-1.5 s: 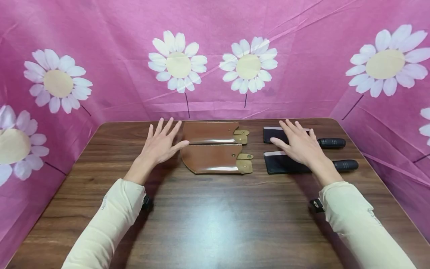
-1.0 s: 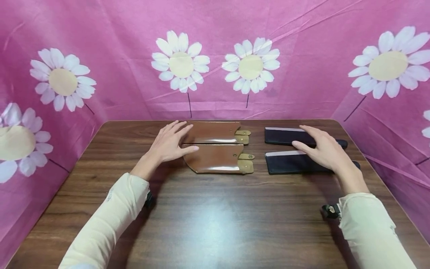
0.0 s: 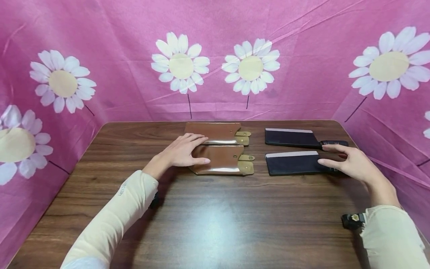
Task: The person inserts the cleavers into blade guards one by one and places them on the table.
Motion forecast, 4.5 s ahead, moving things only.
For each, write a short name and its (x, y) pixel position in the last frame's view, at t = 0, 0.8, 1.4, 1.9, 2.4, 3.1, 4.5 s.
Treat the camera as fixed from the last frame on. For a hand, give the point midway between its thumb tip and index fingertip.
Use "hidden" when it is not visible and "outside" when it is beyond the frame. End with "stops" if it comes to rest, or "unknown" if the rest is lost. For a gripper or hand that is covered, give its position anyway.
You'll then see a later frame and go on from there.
black cleaver: (302, 164) (302, 164) (304, 163) (305, 164) (307, 159) (299, 151) (277, 147)
curved brown leather blade guard: (218, 160) (218, 160) (219, 160) (219, 160) (218, 155) (215, 149) (215, 148)
left hand: (212, 149) (217, 160) (217, 163) (217, 162) (216, 158) (213, 152) (214, 151)
right hand: (328, 154) (339, 161) (337, 169) (338, 169) (341, 164) (333, 157) (309, 152)

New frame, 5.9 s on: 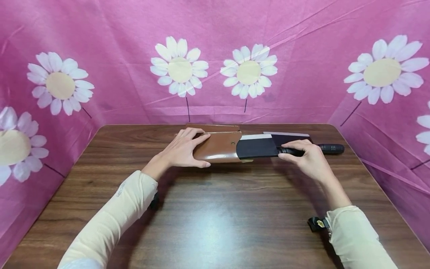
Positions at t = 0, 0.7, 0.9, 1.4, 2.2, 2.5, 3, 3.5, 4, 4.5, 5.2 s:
black cleaver: (261, 148) (257, 147) (256, 147) (255, 148) (252, 148) (253, 147) (253, 148) (252, 148) (251, 147) (252, 149) (253, 154)
curved brown leather blade guard: (214, 147) (215, 146) (216, 147) (219, 146) (217, 146) (217, 146) (219, 146) (220, 147) (220, 146) (220, 147) (222, 152)
left hand: (213, 150) (215, 149) (216, 149) (219, 149) (218, 149) (218, 148) (220, 149) (221, 149) (221, 149) (221, 150) (225, 155)
right hand: (287, 151) (280, 151) (278, 151) (272, 151) (266, 151) (265, 151) (266, 150) (264, 150) (263, 149) (263, 151) (264, 156)

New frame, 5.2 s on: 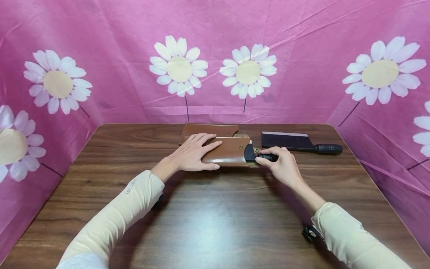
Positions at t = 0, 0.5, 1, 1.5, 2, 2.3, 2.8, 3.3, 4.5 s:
black cleaver: (253, 154) (253, 160) (252, 163) (252, 165) (253, 166) (257, 169) stops
curved brown leather blade guard: (221, 152) (222, 157) (222, 161) (222, 162) stops
left hand: (224, 155) (225, 160) (225, 165) unknown
right hand: (263, 156) (264, 161) (262, 165) (262, 167) (263, 166) (267, 162) (283, 148) (297, 142) (315, 140)

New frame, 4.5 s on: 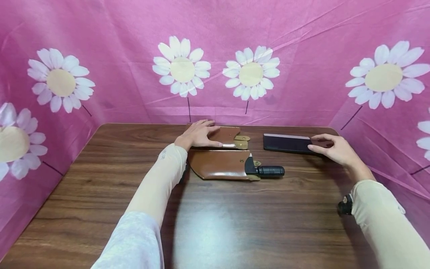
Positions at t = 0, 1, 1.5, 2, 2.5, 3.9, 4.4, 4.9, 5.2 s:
black cleaver: (294, 144) (295, 143) (294, 143) (296, 142) (299, 143) (290, 134) (281, 135) (275, 135) (271, 134)
rectangular brown leather blade guard: (222, 137) (222, 134) (222, 131) (223, 128) (224, 131) (228, 134) (225, 134) (224, 134) (222, 134)
right hand: (318, 143) (325, 151) (325, 154) (327, 151) (329, 151) (318, 142) (314, 142) (305, 142) (303, 142)

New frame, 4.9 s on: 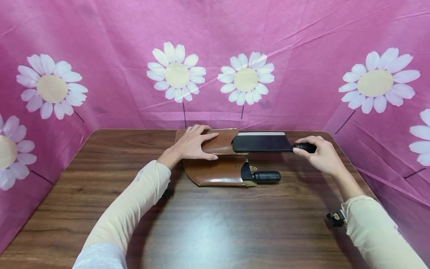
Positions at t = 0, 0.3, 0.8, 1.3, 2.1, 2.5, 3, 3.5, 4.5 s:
black cleaver: (269, 143) (267, 143) (263, 143) (261, 143) (257, 143) (255, 142) (255, 142) (254, 143) (259, 143)
rectangular brown leather blade guard: (217, 142) (216, 142) (218, 141) (221, 142) (223, 141) (223, 141) (227, 141) (229, 141) (233, 139)
left hand: (221, 146) (221, 145) (223, 145) (226, 145) (229, 144) (229, 144) (234, 144) (235, 144) (240, 142)
right hand: (301, 147) (298, 146) (292, 146) (287, 147) (279, 146) (275, 146) (271, 146) (267, 146) (259, 143)

